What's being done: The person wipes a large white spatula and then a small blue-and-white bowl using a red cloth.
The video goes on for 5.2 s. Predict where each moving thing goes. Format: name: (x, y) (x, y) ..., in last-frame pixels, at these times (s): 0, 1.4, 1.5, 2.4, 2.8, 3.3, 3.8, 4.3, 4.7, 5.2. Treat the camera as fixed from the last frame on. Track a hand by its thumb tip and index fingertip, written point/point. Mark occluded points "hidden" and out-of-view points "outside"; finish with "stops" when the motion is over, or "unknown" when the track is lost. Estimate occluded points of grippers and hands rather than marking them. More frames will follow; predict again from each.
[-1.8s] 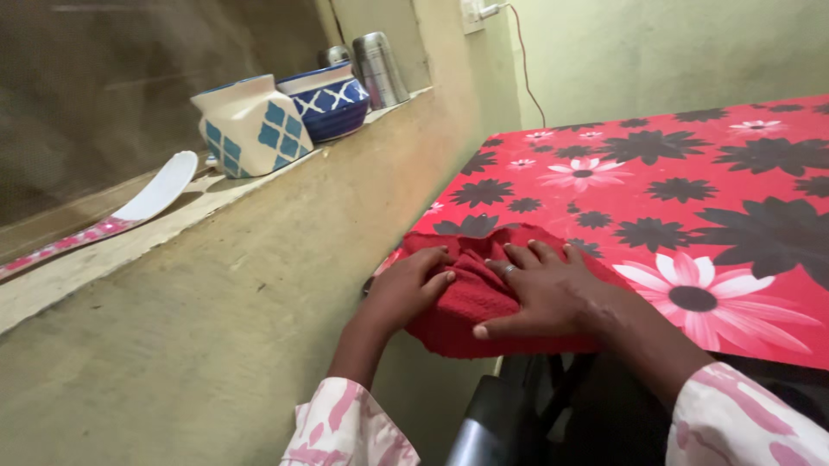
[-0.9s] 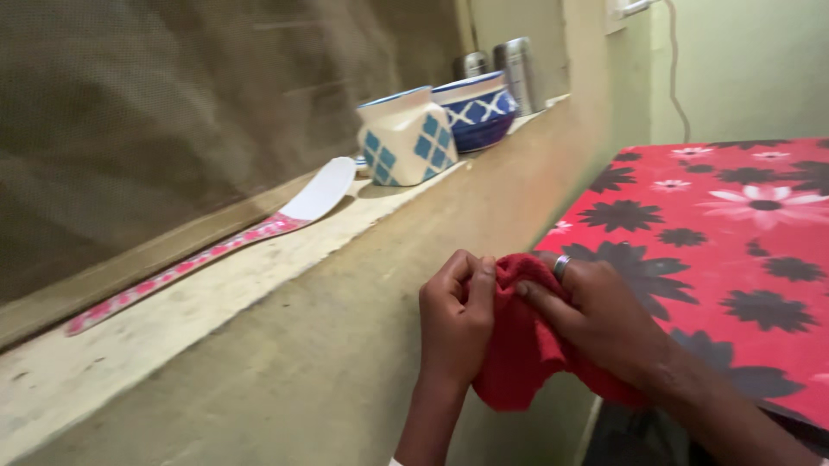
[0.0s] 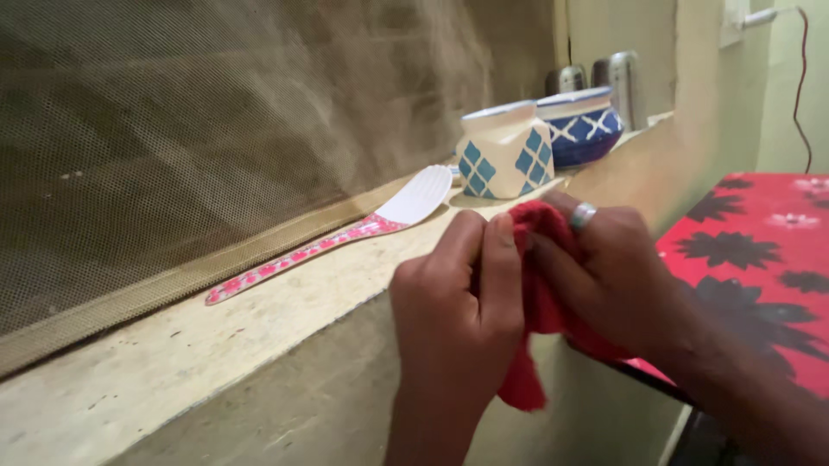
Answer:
red cloth: (538, 300) (479, 303) (482, 302) (687, 313) (817, 344) outside outside outside outside outside
large white spatula with pink patterned handle: (356, 230) (314, 258) (317, 261) (481, 245) (616, 239) (767, 247) outside outside outside outside
left hand: (504, 216)/(493, 263) (473, 207)/(418, 182) (471, 204)/(418, 188) (645, 236)/(614, 260) (716, 293)/(715, 317) outside outside outside outside outside
right hand: (532, 239)/(525, 228) (481, 240)/(481, 229) (485, 240)/(480, 222) (691, 247)/(681, 231) outside outside outside outside outside outside

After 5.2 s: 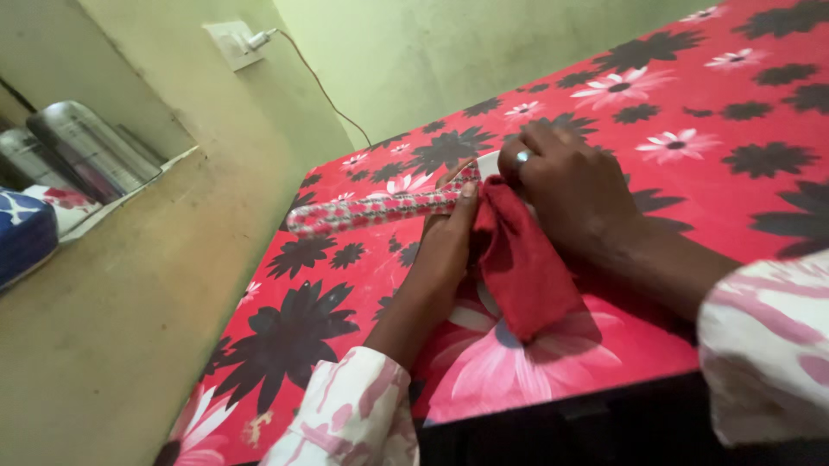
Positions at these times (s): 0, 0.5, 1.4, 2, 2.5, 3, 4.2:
red cloth: (521, 259) (505, 270) (492, 344) (515, 354) (510, 357) (517, 352) (493, 344)
large white spatula with pink patterned handle: (434, 201) (443, 204) (421, 279) (413, 304) (396, 310) (401, 312) (421, 314)
left hand: (467, 188)/(486, 214) (470, 195)/(490, 205) (444, 264)/(479, 291) (428, 284)/(447, 252) (398, 279)/(441, 246) (410, 280)/(451, 252) (459, 294)/(466, 255)
right hand: (506, 188)/(515, 170) (497, 230)/(500, 199) (493, 283)/(467, 254) (508, 289)/(496, 270) (497, 292)/(484, 271) (502, 288)/(497, 268) (486, 269)/(477, 244)

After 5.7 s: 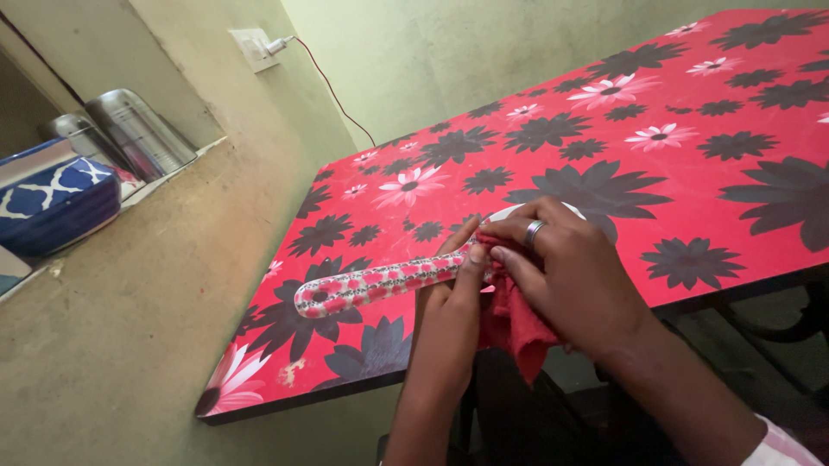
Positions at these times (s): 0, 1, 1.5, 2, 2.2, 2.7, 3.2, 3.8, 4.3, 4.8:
red cloth: (521, 321) (530, 324) (567, 296) (538, 329) (529, 337) (573, 282) (538, 308) (560, 289) (544, 318) (553, 328)
large white spatula with pink patterned handle: (443, 265) (445, 267) (431, 267) (432, 265) (434, 264) (454, 269) (457, 272) (461, 273) (458, 273) (452, 271)
left hand: (473, 248)/(479, 223) (472, 245)/(479, 223) (453, 243)/(464, 222) (451, 239)/(465, 218) (450, 245)/(461, 223) (477, 246)/(479, 224) (492, 253)/(492, 224) (496, 258)/(491, 226) (493, 254)/(492, 222) (482, 249)/(484, 223)
right hand: (500, 251)/(488, 227) (512, 263)/(519, 248) (557, 245)/(550, 227) (520, 272)/(518, 258) (506, 279)/(503, 259) (573, 226)/(574, 202) (520, 238)/(518, 213) (554, 224)/(551, 205) (529, 254)/(525, 232) (535, 269)/(534, 250)

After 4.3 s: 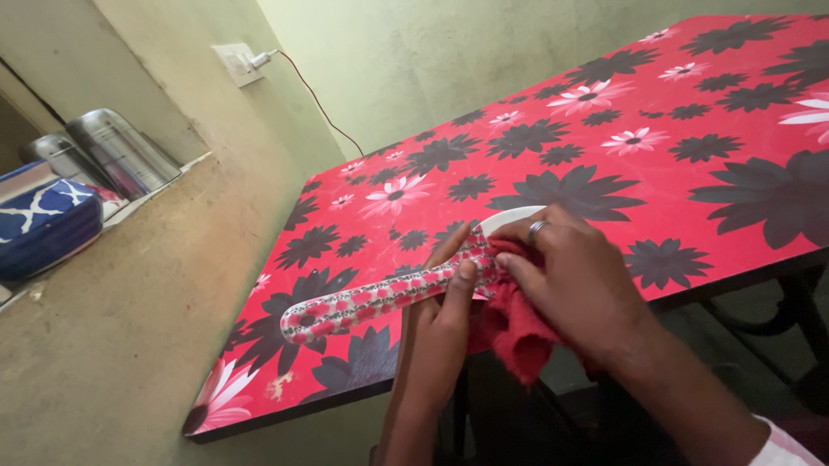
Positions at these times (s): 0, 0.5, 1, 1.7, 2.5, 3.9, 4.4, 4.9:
red cloth: (521, 321) (530, 331) (550, 314) (543, 336) (540, 305) (511, 332) (565, 291) (523, 331)
right hand: (503, 258)/(499, 236) (510, 273)/(509, 253) (528, 263)/(538, 252) (516, 277)/(516, 261) (531, 247)/(535, 228) (493, 263)/(483, 238) (557, 233)/(555, 215) (505, 270)/(500, 250)

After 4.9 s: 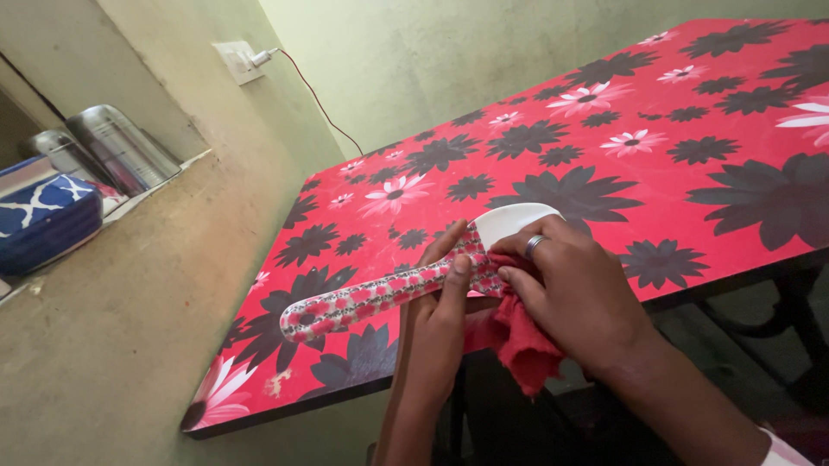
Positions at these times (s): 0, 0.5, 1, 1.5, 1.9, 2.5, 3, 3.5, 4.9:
red cloth: (523, 330) (565, 305) (594, 291) (570, 300) (536, 314) (515, 312) (551, 299) (509, 340) (521, 327)
large white spatula with pink patterned handle: (430, 277) (441, 269) (428, 274) (412, 294) (412, 299) (410, 299) (413, 300) (413, 299) (398, 295)
left hand: (458, 253)/(463, 225) (472, 263)/(466, 231) (448, 247)/(462, 266) (417, 266)/(452, 264) (437, 267)/(461, 259) (441, 270)/(475, 265) (434, 269)/(471, 269) (437, 270)/(467, 267) (412, 264)/(446, 268)
right hand: (505, 270)/(501, 250) (543, 252)/(544, 240) (578, 226)/(572, 207) (550, 235)/(542, 214) (521, 247)/(515, 219) (504, 250)/(501, 220) (542, 236)/(540, 213) (492, 275)/(484, 248) (515, 255)/(512, 228)

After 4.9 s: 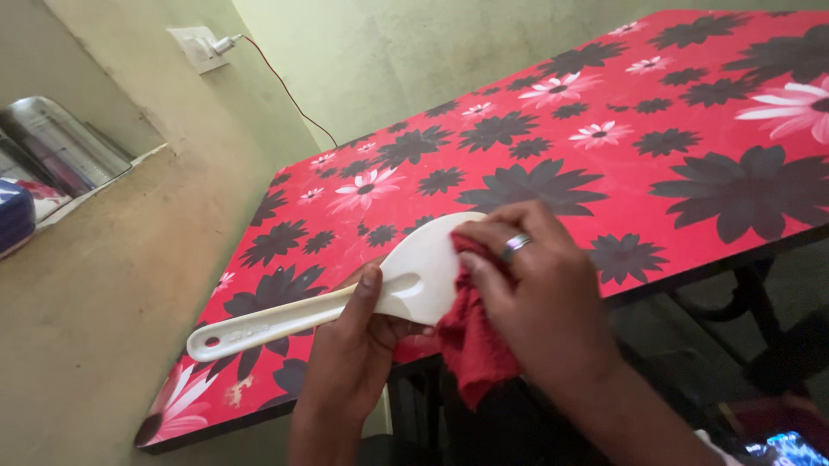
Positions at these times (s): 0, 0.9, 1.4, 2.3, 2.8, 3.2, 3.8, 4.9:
red cloth: (474, 334) (418, 350) (417, 345) (414, 334) (468, 302) (492, 285) (492, 293) (497, 311)
right hand: (468, 259)/(465, 231) (401, 268)/(396, 235) (404, 270)/(397, 234) (406, 256)/(401, 227) (468, 226)/(468, 205) (488, 213)/(492, 199) (488, 225)/(486, 201) (487, 240)/(486, 222)

